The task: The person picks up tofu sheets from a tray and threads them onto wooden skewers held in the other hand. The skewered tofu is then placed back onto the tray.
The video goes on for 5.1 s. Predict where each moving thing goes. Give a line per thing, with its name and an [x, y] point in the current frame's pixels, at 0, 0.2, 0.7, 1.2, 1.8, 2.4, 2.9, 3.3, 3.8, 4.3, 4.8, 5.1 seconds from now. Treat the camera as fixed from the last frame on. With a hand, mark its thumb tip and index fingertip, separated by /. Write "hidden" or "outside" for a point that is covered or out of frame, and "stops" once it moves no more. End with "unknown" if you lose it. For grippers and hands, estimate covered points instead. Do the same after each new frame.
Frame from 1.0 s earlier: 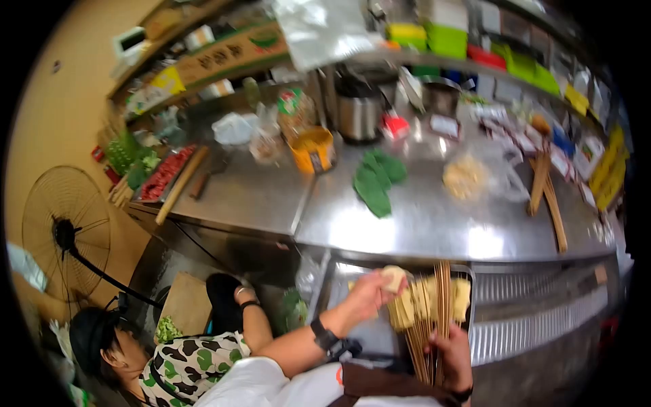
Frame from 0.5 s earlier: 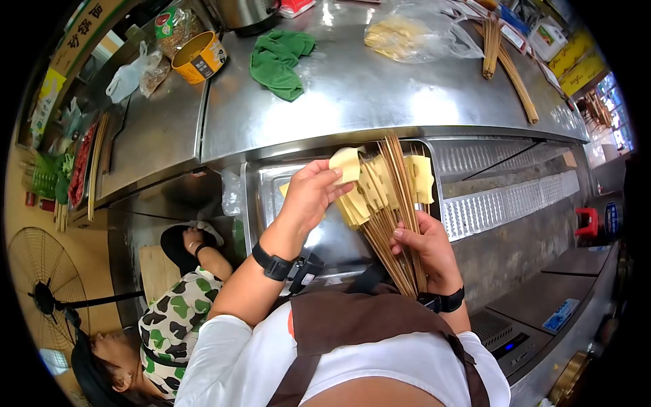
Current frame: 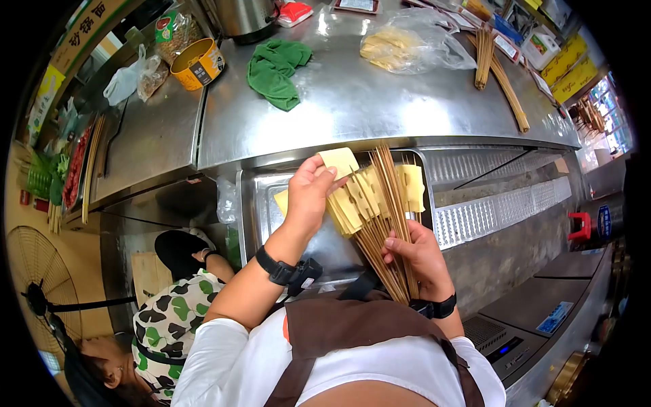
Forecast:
pale yellow tofu sheet: [340, 162] [346, 163] [348, 160] [362, 162] [352, 171] [354, 175] [355, 169] [357, 176] [363, 187] [371, 198] [370, 196] [366, 194]
left hand: [333, 168]/[336, 155] [340, 167]/[342, 154] [349, 177]/[347, 155] [353, 162]/[340, 139] [344, 167]/[345, 156] [345, 171]/[346, 159] [350, 178]/[353, 168] [349, 173]/[348, 160] [364, 195]/[348, 171] [374, 207]/[353, 173] [358, 183]/[354, 169] [361, 189]/[353, 169]

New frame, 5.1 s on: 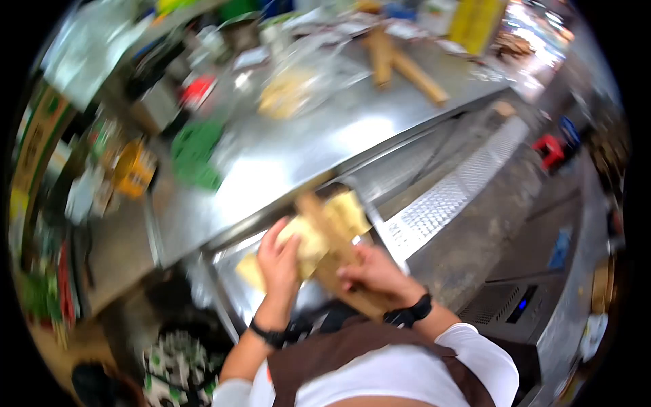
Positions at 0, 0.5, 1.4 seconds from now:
left hand: [297, 238]/[285, 222] [298, 237]/[282, 219] [299, 233]/[299, 238]

